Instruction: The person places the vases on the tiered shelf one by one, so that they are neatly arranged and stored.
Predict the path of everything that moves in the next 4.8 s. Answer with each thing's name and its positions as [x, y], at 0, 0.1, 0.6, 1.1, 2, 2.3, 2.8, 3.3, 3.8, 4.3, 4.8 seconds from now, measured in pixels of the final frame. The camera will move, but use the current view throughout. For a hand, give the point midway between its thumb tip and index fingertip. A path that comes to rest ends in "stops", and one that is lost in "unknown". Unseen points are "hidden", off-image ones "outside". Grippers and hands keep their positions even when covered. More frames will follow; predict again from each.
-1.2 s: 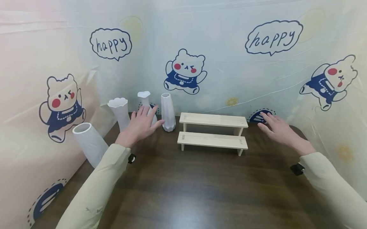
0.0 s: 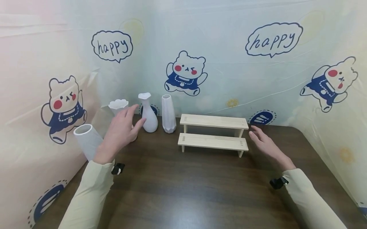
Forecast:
wide tapered white vase with round rim: [91, 144] [91, 144] [91, 144] [91, 144] [91, 144] [98, 149] [102, 148] [110, 147] [124, 141] [135, 134] [152, 125]
left hand: [134, 112] [132, 111] [113, 109] [99, 111] [83, 122] [81, 125] [92, 124] [101, 123] [110, 116] [124, 107] [146, 99]
right hand: [246, 129] [245, 130] [241, 134] [237, 138] [236, 140] stops

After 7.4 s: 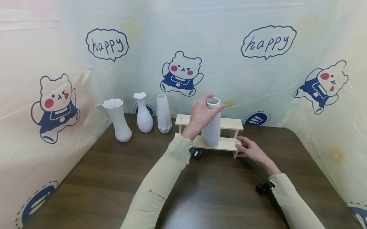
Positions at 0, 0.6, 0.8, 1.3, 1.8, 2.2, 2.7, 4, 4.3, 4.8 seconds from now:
wide tapered white vase with round rim: [212, 123] [220, 125] stops
left hand: [214, 100] [225, 103] [227, 104] [219, 105] [206, 109] [195, 112] [179, 111] [140, 109] [132, 109] [125, 108]

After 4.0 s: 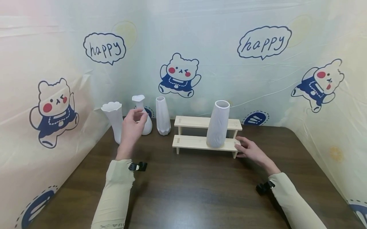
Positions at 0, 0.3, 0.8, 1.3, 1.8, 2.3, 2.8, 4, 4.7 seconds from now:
left hand: [138, 112] [131, 112] [123, 111] [112, 111] [101, 111] [93, 114] [99, 113] [109, 116] [111, 118]

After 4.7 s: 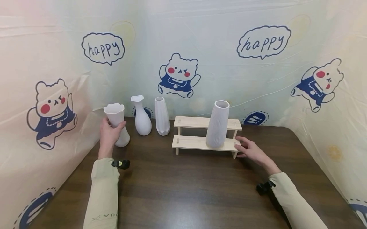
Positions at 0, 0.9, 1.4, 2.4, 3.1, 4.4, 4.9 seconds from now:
white vase with wide scalloped rim: [118, 125] [120, 124] [120, 120] [134, 118] [138, 115] [155, 117] [168, 118]
left hand: [110, 119] [113, 117] [113, 112] [128, 111] [132, 110] [149, 111] [162, 114]

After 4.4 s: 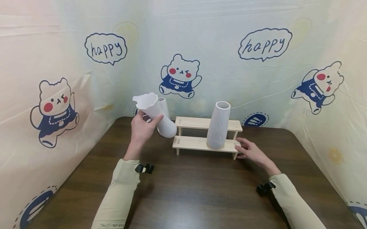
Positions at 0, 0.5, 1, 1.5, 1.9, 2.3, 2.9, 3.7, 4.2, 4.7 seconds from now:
white vase with wide scalloped rim: [157, 116] [169, 118] [180, 117] [189, 118] [193, 119] [197, 121] [200, 123] stops
left hand: [151, 111] [163, 114] [174, 112] [184, 112] [189, 113] [193, 115] [197, 117] [191, 116] [181, 112] [168, 108]

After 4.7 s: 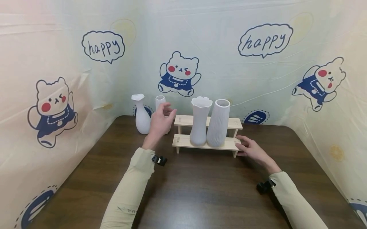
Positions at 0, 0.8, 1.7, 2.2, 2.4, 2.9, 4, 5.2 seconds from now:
slender faceted white vase: [161, 108] [161, 108] [163, 116] [164, 115] [163, 116] [166, 116] [167, 106] [182, 99]
left hand: [167, 107] [153, 100] [155, 98] [154, 98] [155, 99] [158, 102] [160, 90] [173, 80]

